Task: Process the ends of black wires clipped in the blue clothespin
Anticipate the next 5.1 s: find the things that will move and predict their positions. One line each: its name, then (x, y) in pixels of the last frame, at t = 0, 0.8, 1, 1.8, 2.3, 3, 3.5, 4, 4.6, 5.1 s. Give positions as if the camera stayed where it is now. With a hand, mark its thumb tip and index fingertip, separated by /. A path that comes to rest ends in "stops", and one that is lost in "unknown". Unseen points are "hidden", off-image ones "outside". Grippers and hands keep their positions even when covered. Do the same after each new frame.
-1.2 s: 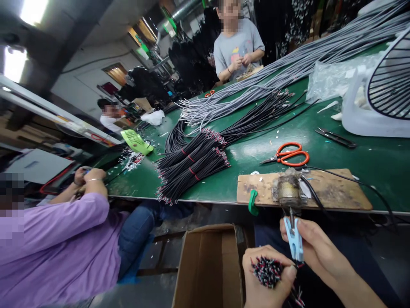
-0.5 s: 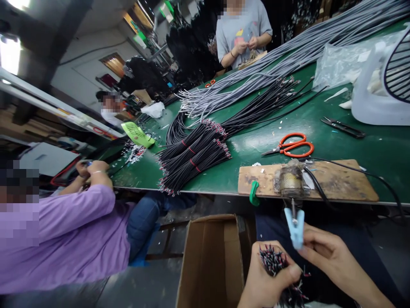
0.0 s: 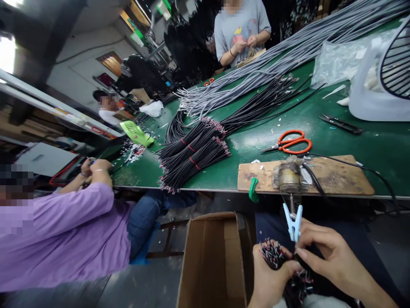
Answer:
bundle of black wires: (274, 256) (269, 253) (270, 252) (268, 245) (275, 251) (272, 257) (271, 257) (270, 254) (271, 254) (267, 255)
left hand: (299, 261)/(278, 252) (288, 254)/(278, 254) (291, 256)/(284, 259) (293, 247)/(287, 249) (296, 256)/(281, 250) (291, 261)/(271, 254) (290, 260)/(275, 255) (287, 259)/(273, 254) (293, 262)/(276, 254) (302, 260)/(295, 257)
right hand: (295, 245)/(302, 258) (290, 247)/(292, 253) (290, 248)/(299, 259) (296, 208)/(286, 219) (298, 249)/(297, 252) (287, 248)/(284, 255) (291, 249)/(287, 254) (290, 246)/(287, 254) (291, 249)/(291, 260) (298, 204)/(280, 215)

